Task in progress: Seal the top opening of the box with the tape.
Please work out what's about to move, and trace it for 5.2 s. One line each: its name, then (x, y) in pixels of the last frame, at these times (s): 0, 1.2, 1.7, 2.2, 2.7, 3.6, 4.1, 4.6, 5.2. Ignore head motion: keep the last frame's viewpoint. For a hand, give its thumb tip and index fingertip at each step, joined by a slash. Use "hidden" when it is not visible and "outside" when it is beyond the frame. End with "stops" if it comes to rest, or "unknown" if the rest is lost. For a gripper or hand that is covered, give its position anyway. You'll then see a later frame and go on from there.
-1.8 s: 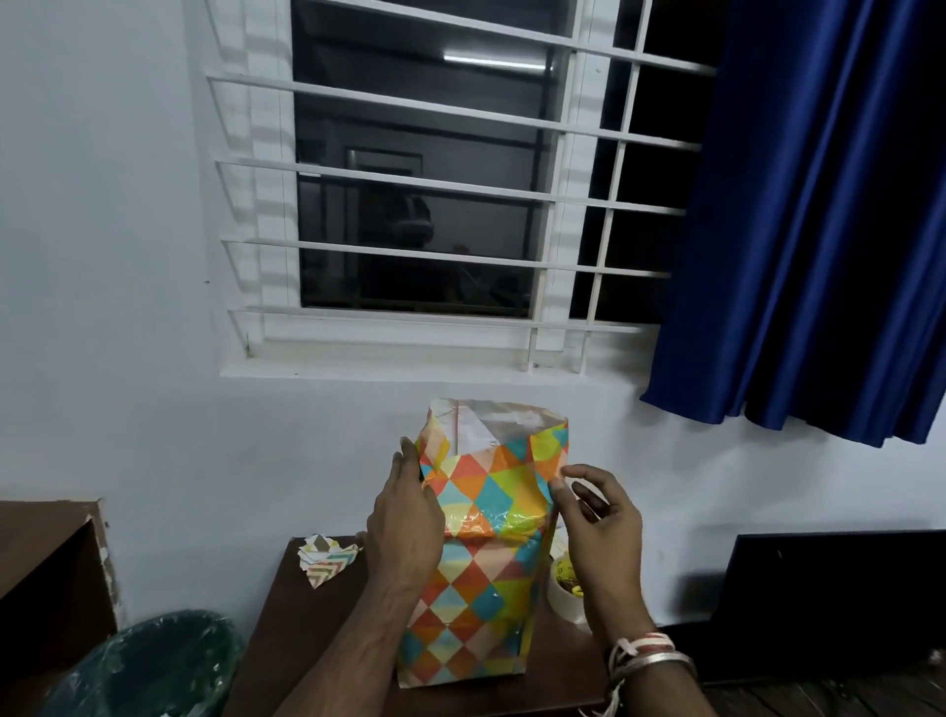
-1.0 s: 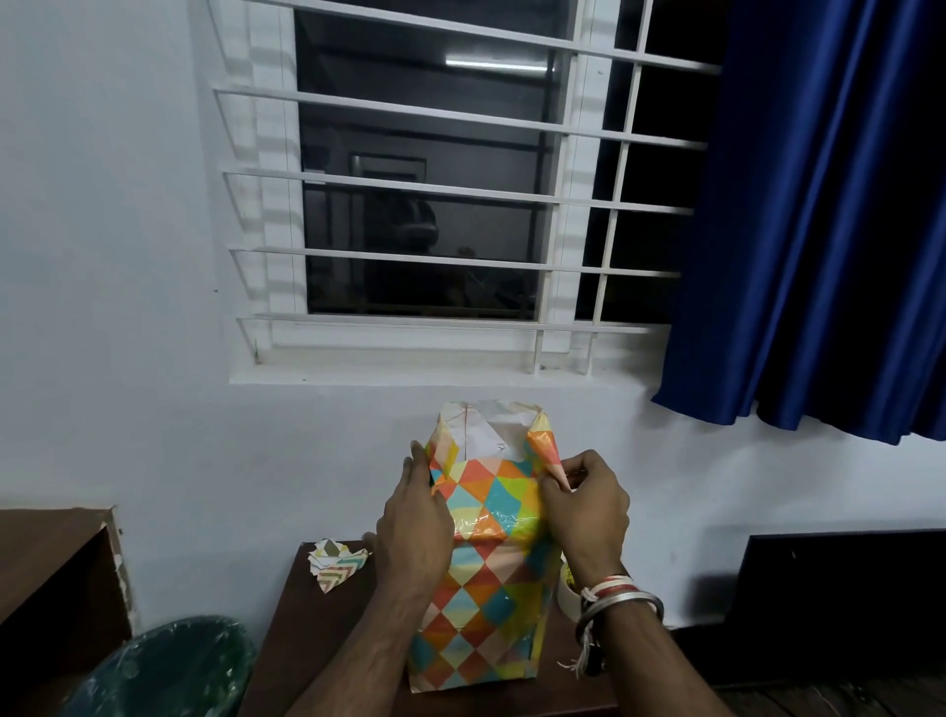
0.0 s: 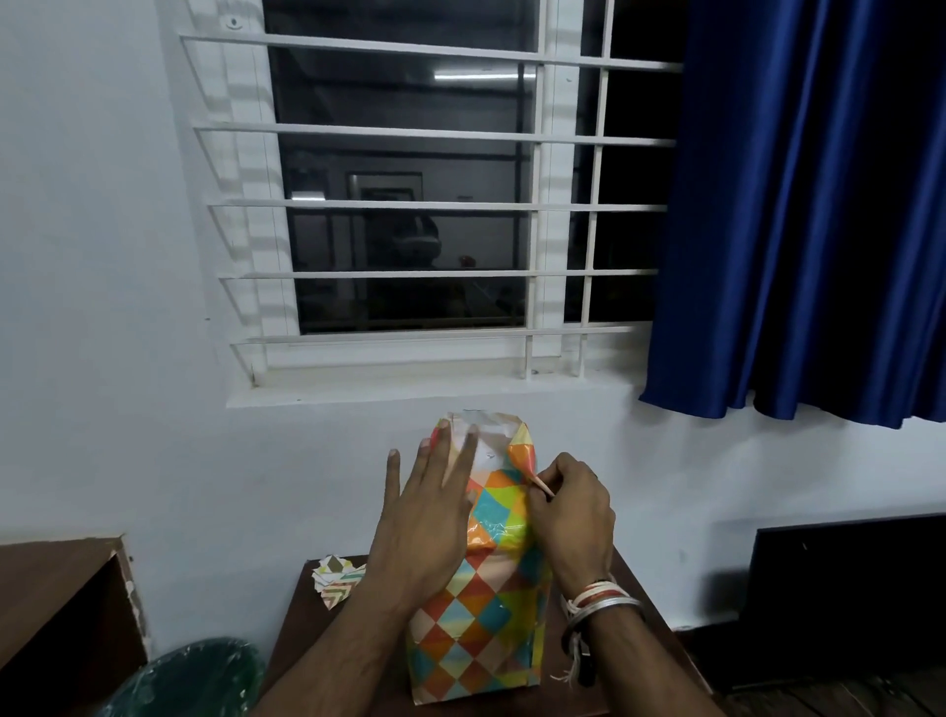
left hand: (479, 490)/(470, 426) (485, 433)/(512, 385) (508, 422)/(521, 427) (532, 443)/(491, 410) (502, 466)/(469, 439) (499, 438)/(465, 419) (476, 415)/(459, 390) (426, 490)/(379, 461) (448, 511)/(415, 480)
right hand: (541, 485)/(542, 488) (540, 468)/(534, 466) (533, 478)/(537, 456) (533, 481)/(531, 479) (530, 484)/(527, 475) (501, 508)/(525, 479) (500, 509)/(526, 480) (501, 505)/(524, 478) (503, 507)/(521, 472)

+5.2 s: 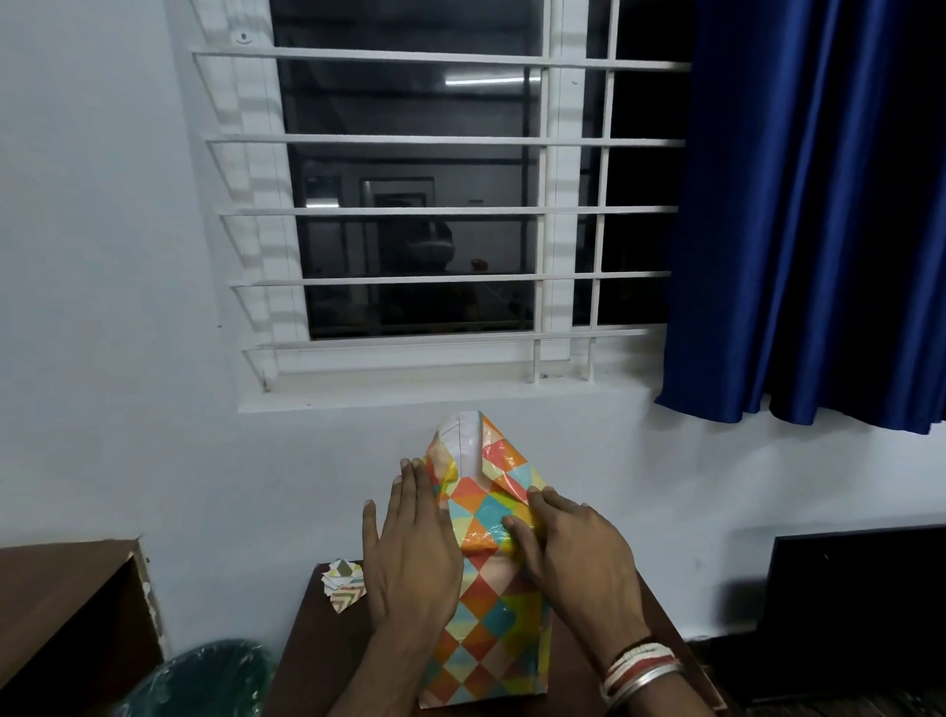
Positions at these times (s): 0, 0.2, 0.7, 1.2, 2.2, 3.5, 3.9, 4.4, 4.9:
left hand: (453, 517)/(421, 485) (452, 522)/(427, 494) (459, 493)/(438, 446) (468, 495)/(455, 440) (494, 514)/(480, 463) (495, 516)/(488, 484) stops
right hand: (507, 514)/(526, 478) (506, 517)/(523, 482) (500, 498)/(524, 512) (494, 494)/(523, 507) (501, 512)/(497, 510) (468, 439)/(450, 423) (465, 428)/(448, 430) (483, 442)/(484, 453) (473, 435)/(470, 432)

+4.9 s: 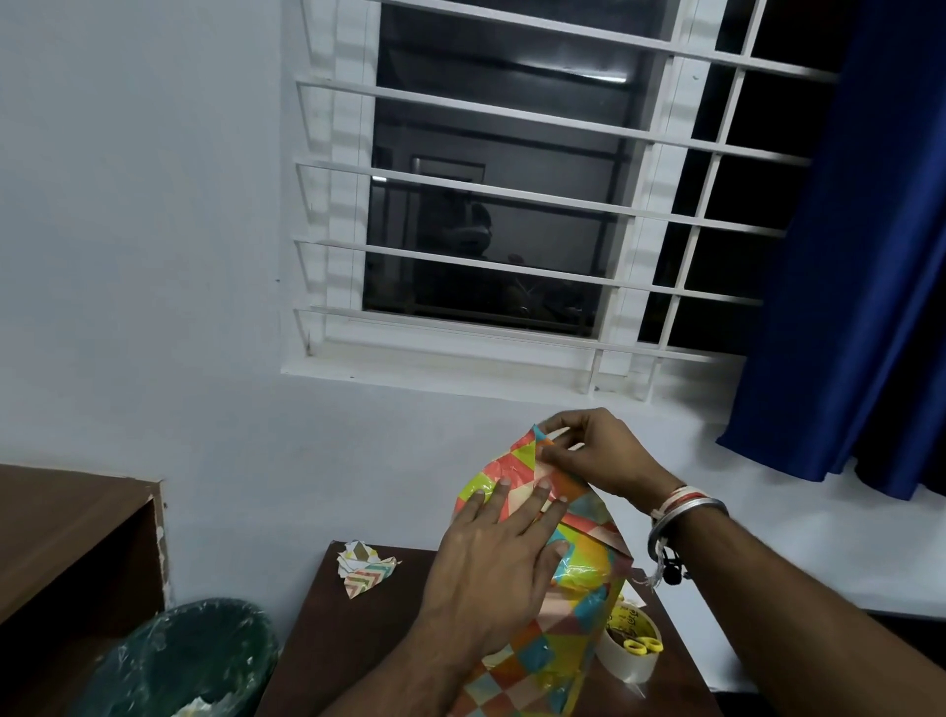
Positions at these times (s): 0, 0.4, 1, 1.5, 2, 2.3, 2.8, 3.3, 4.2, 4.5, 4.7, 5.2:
left hand: (562, 537)/(556, 501) (562, 537)/(555, 503) (562, 541)/(554, 507) (559, 539)/(554, 506) (564, 534)/(558, 502) (565, 537)/(558, 497) (558, 536)/(544, 467) (496, 476)/(475, 459) (523, 443)/(515, 444) (521, 425)/(525, 426) (516, 420)/(520, 422) (523, 440)/(526, 421)
right hand: (538, 445)/(535, 441) (539, 434)/(532, 433) (542, 431)/(536, 421) (541, 428)/(537, 423) (536, 420)/(528, 423) (592, 450)/(577, 443) (566, 524)/(527, 486) (545, 507)/(519, 485) (545, 506)/(519, 478) (553, 506)/(533, 468) (549, 507)/(537, 453) (547, 510)/(535, 460)

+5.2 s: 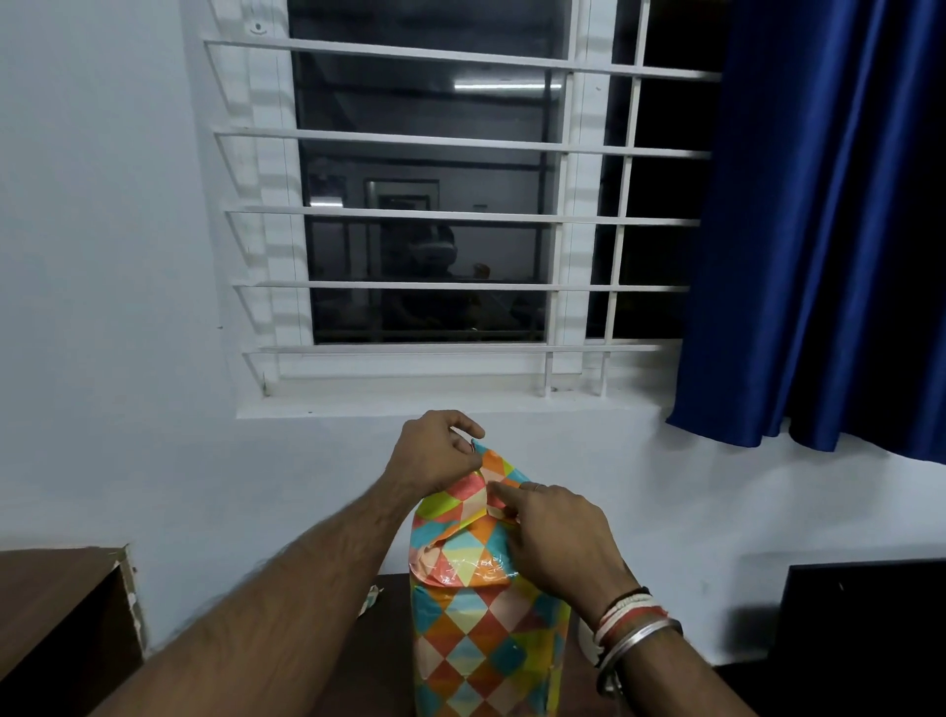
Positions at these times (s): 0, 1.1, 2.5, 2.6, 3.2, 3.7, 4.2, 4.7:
left hand: (474, 452)/(476, 434) (465, 440)/(474, 426) (496, 443)/(474, 419) (494, 443)/(472, 418) (477, 433)/(477, 411) (487, 447)/(483, 417) (484, 442)/(486, 415) (480, 453)/(482, 426)
right hand: (500, 518)/(485, 471) (495, 514)/(480, 443) (497, 515)/(480, 449) stops

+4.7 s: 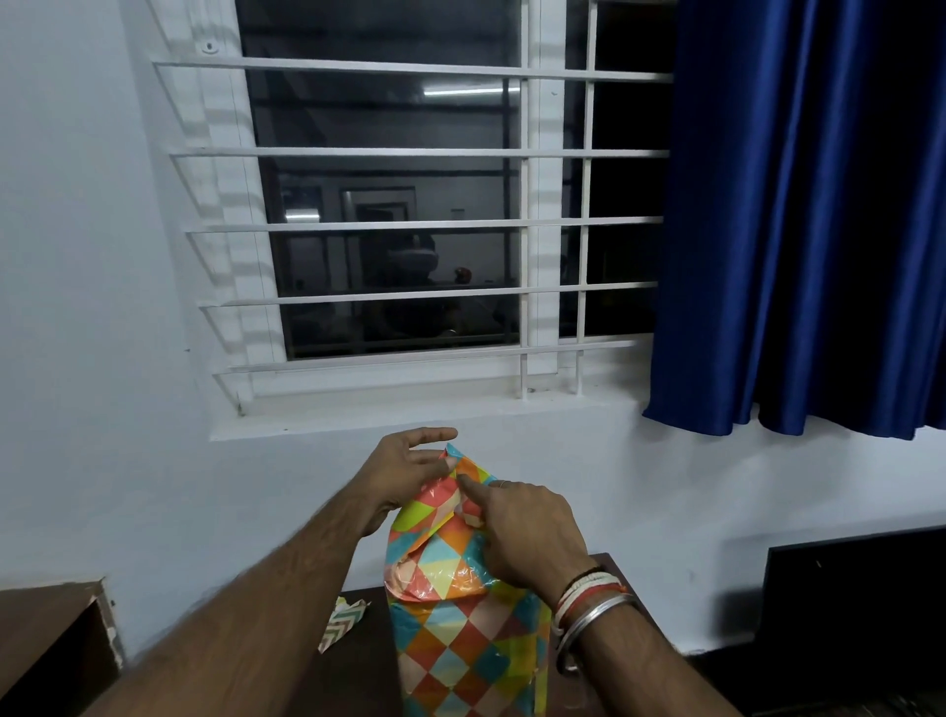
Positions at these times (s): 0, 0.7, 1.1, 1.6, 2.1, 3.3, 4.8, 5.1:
left hand: (453, 460)/(454, 433) (452, 453)/(435, 424) (451, 452)/(430, 424) (451, 454)/(430, 434) (443, 454)/(438, 433) (457, 451)/(450, 444) (472, 509)/(431, 460) (473, 512)/(431, 468)
right hand: (467, 526)/(452, 461) (472, 521)/(448, 452) (476, 526)/(448, 451) (471, 525)/(448, 444) (474, 524)/(446, 442) (461, 523)/(459, 498) (491, 540)/(474, 510) (512, 509)/(522, 480)

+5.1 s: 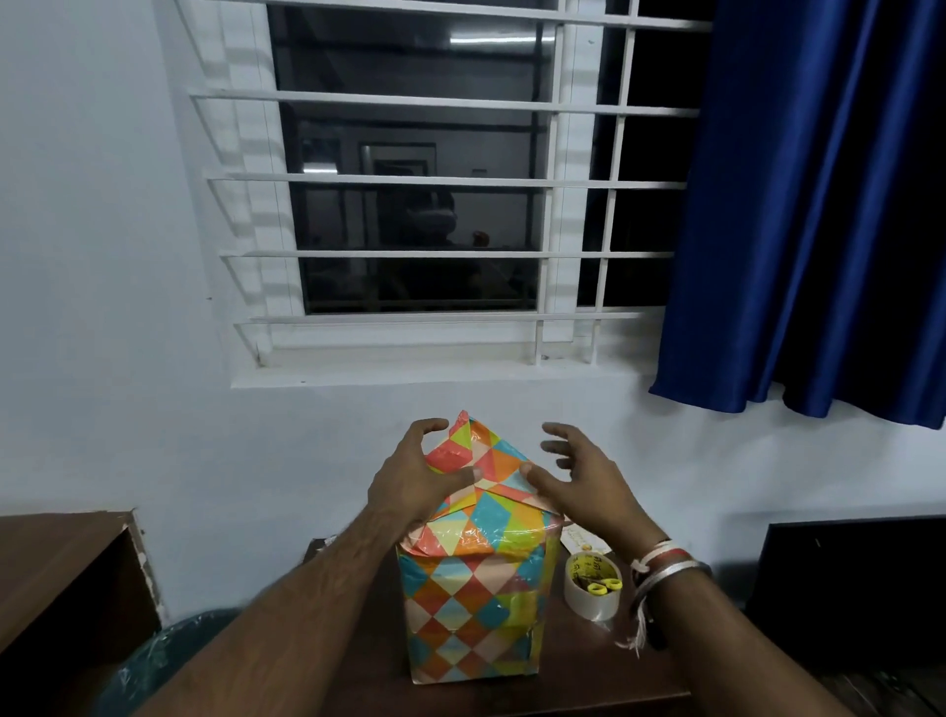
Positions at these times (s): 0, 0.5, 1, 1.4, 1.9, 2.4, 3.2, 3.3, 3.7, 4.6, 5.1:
left hand: (483, 469)/(444, 425) (484, 466)/(448, 426) (484, 464)/(450, 428) (486, 462)/(451, 428) (484, 464)/(448, 433) (484, 466)/(438, 426) (477, 463)/(446, 435) (464, 459)/(448, 443) (447, 456)/(441, 454) (488, 472)/(431, 406) (484, 477)/(433, 411)
right hand: (521, 468)/(532, 442) (507, 466)/(506, 469) (478, 436)/(476, 438) (475, 433)/(465, 427) (458, 419)/(453, 424) (446, 440)/(440, 438) (462, 514)/(460, 499) (462, 508)/(460, 495) (461, 504)/(459, 490) (514, 471)/(512, 450) (524, 468)/(527, 471)

